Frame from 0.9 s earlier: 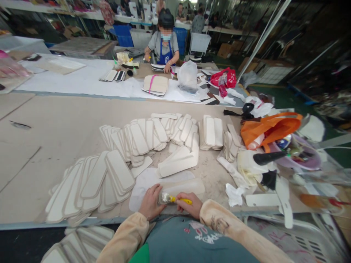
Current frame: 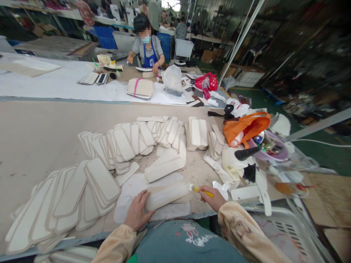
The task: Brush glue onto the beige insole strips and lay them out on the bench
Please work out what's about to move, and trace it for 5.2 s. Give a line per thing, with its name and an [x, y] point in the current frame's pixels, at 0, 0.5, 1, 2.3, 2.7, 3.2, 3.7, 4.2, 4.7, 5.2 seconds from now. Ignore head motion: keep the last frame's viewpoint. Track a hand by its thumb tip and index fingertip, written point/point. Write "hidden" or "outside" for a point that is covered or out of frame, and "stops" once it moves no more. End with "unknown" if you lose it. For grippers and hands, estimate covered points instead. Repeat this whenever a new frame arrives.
yellow glue brush: [201, 191] [185, 192] [167, 203] [191, 192] [202, 190] [204, 188] [209, 193] [212, 194] [210, 195] [220, 189]
left hand: [151, 210]/[150, 193] [151, 210]/[150, 193] [151, 212]/[150, 193] [150, 211]/[149, 194] [150, 210]/[149, 193] [150, 209]/[149, 193] [151, 209]/[148, 190] [153, 180]/[158, 172] [154, 177]/[156, 175] [152, 167]/[153, 169]
right hand: [200, 192]/[200, 196] [185, 193]/[183, 195] [166, 205]/[165, 207] [190, 192]/[189, 194] [202, 190]/[200, 192] [203, 188]/[200, 189] [209, 194]/[205, 195] [213, 195]/[208, 196] [210, 196]/[206, 196] [218, 195]/[215, 190]

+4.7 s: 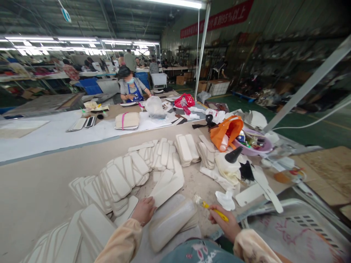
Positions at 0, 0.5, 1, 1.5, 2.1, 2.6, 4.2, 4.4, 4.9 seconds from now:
yellow glue brush: [212, 209] [218, 199] [206, 196] [200, 203] [191, 196] [190, 195] [203, 194] [205, 193] [222, 195]
beige insole strip: [172, 222] [172, 222] [172, 222] [172, 222] [172, 222] [172, 223] [190, 228] [202, 209] [228, 203]
white insole strip: [167, 190] [165, 189] [181, 230] [182, 239] [173, 224] [173, 223] [179, 225] [184, 203] [201, 194]
left hand: [155, 206]/[156, 204] [149, 196]/[151, 198] [166, 233]/[166, 243] [158, 256]/[154, 242] [150, 236]/[148, 226] [152, 241]/[146, 236] [170, 214]/[166, 216] [181, 194]/[176, 193] [204, 178]/[203, 174]
right hand: [211, 210]/[209, 212] [218, 206]/[215, 202] [204, 205]/[207, 201] [198, 213]/[201, 210] [187, 203]/[190, 202] [187, 202]/[190, 202] [202, 210]/[206, 204] [203, 212]/[207, 201] [216, 199]/[221, 199]

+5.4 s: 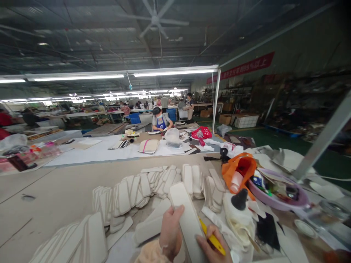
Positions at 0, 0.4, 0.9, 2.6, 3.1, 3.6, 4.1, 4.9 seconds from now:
yellow glue brush: [211, 237] [218, 238] [219, 234] hidden hidden [173, 234] [171, 252] [144, 262]
beige insole strip: [188, 222] [194, 225] [188, 223] [128, 236] [106, 222] [123, 192] stops
white insole strip: [188, 222] [194, 225] [187, 223] [130, 236] [106, 222] [123, 192] stops
left hand: [184, 205]/[186, 205] [190, 206]/[192, 206] [179, 204]/[179, 202] [133, 235]/[134, 220] [109, 220]/[112, 212] [121, 195]/[121, 190] outside/[134, 255] outside/[134, 257]
right hand: [200, 235]/[208, 241] [207, 237]/[215, 241] [216, 241]/[222, 242] unknown

